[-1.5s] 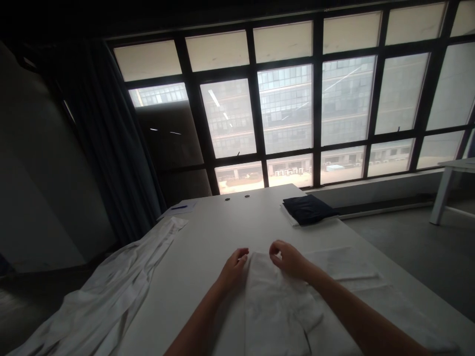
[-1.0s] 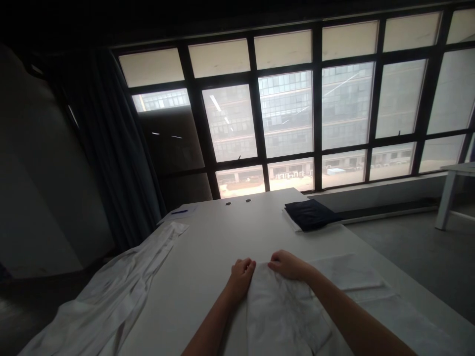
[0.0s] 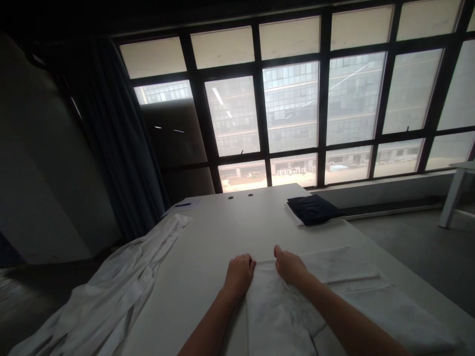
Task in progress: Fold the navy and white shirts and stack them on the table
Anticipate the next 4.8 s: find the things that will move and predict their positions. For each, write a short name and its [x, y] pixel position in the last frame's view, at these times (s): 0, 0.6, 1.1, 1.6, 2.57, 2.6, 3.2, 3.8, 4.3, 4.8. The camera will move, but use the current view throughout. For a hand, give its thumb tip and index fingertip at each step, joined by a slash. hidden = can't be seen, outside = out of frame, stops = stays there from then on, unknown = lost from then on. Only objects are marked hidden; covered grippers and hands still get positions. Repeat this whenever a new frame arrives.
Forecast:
white shirt: [331, 305] [314, 294] [310, 293] [311, 293] [310, 293] stops
left hand: [253, 261]/[252, 264] [242, 259]/[241, 261] [264, 277]/[267, 261] [279, 305]/[275, 264] [271, 279]/[270, 260] [271, 278]/[269, 259] [271, 281]/[269, 258] [260, 321]/[263, 287] outside/[254, 312] outside/[250, 306]
right hand: [279, 261]/[276, 255] [275, 256]/[277, 254] [278, 254]/[276, 246] [280, 260]/[278, 251] [280, 337]/[283, 338] [279, 337]/[284, 339] outside/[284, 353] [285, 355]/[280, 351] outside outside/[255, 307]

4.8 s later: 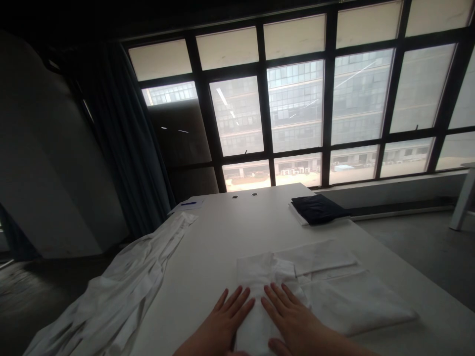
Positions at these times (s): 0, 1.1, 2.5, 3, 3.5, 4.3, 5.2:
white shirt: [313, 293] [312, 291] [293, 287] [295, 282] [287, 281] [273, 289] [259, 305]
left hand: outside/[257, 301] [286, 301]/[274, 260] [300, 308]/[284, 262] [302, 312]/[286, 254] [314, 304]/[299, 251] [247, 249]/[245, 253] [244, 251]/[242, 264]
right hand: [276, 351]/[261, 302] [329, 244]/[329, 241] [325, 246]/[323, 250] [310, 222]/[303, 224] [284, 219]/[281, 222] [244, 277]/[242, 267] [279, 262]/[284, 266]

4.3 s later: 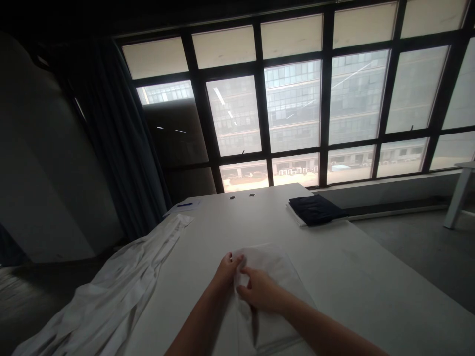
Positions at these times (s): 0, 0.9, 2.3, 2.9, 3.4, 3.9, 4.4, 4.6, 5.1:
white shirt: [271, 295] [256, 311] [259, 314] [261, 313] [261, 313] [269, 255] [268, 253] [269, 253] [276, 257]
left hand: [244, 253]/[242, 256] [240, 255]/[239, 268] [238, 262]/[237, 267] [239, 268]/[241, 269] [237, 266]/[237, 260] [263, 282]/[263, 278] [254, 278]/[257, 281] [250, 283]/[259, 284] [248, 288]/[259, 288]
right hand: [241, 283]/[238, 271] [277, 266]/[282, 270] [278, 265]/[281, 268] [253, 299]/[253, 272] outside/[221, 353] [263, 288]/[265, 258] [300, 272]/[290, 264] [305, 271]/[297, 265] [315, 279]/[298, 269]

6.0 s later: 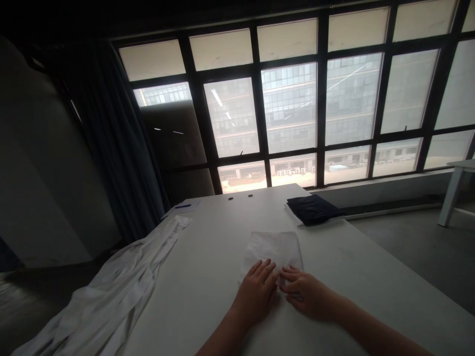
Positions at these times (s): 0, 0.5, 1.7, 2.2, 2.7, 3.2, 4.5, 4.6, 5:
white shirt: [272, 262] [269, 281] [282, 268] [273, 286] [273, 287] [275, 287] [273, 296] stops
left hand: [273, 288]/[281, 273] [284, 325]/[282, 277] [251, 271]/[252, 266] [240, 261]/[239, 266] [240, 262]/[242, 270] [240, 264]/[242, 266] [238, 259]/[238, 264] [238, 259]/[238, 259] [273, 284]/[271, 262]
right hand: [292, 303]/[279, 296] [283, 283]/[275, 266] [305, 256]/[308, 256] [298, 277]/[295, 275] [296, 269]/[297, 262] [300, 268]/[297, 265] [298, 256]/[297, 256] [298, 257]/[297, 256] [276, 296]/[267, 271]

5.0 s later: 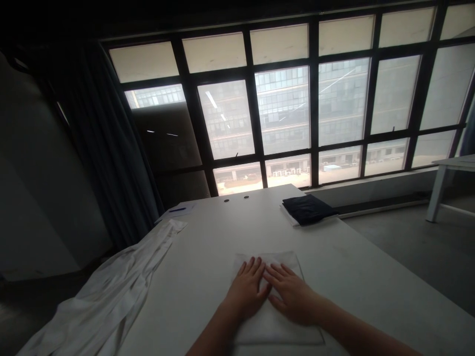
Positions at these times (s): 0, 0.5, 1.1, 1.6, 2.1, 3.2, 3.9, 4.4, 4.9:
white shirt: [271, 297] [269, 297] [270, 293] [267, 267] [272, 256] [290, 287] [268, 286] [272, 267] [276, 260]
left hand: [269, 285]/[267, 263] [246, 271]/[239, 254] [280, 344]/[287, 297] [232, 291]/[244, 287] [213, 247]/[219, 249] [242, 255]/[235, 260] [239, 290]/[236, 286] [276, 330]/[275, 288] [256, 295]/[269, 281]
right hand: [272, 297]/[263, 272] [281, 274]/[278, 256] [283, 313]/[282, 304] [300, 291]/[289, 287] [301, 236]/[300, 237] [312, 223]/[310, 223] [282, 338]/[266, 304] [283, 295]/[278, 288] [283, 298]/[276, 280]

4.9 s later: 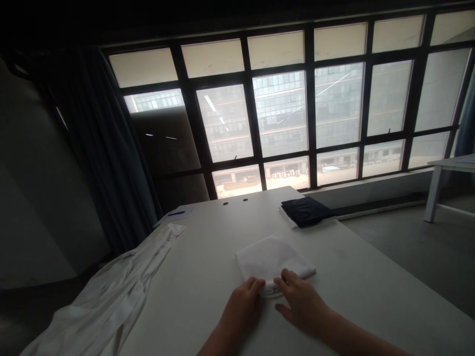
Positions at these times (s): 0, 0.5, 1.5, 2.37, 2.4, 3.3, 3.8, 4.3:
white shirt: [274, 263] [272, 265] [302, 233] [304, 204] [304, 204] [305, 209] stops
white shirt: [111, 298] [111, 298] [111, 298] [111, 298] [111, 298] [111, 298] [110, 296] [130, 290]
left hand: [255, 299]/[268, 285] [254, 313]/[270, 285] [259, 289]/[262, 280] [258, 297]/[264, 286] [258, 297]/[265, 286] [210, 266]/[210, 258] [140, 281]/[136, 285] [206, 248]/[207, 254]
right hand: [282, 302]/[275, 283] [288, 280]/[278, 276] [308, 215]/[303, 214] [311, 214]/[308, 211] [312, 214]/[309, 211] [274, 275]/[269, 263] [274, 273]/[269, 262] [276, 266]/[272, 260]

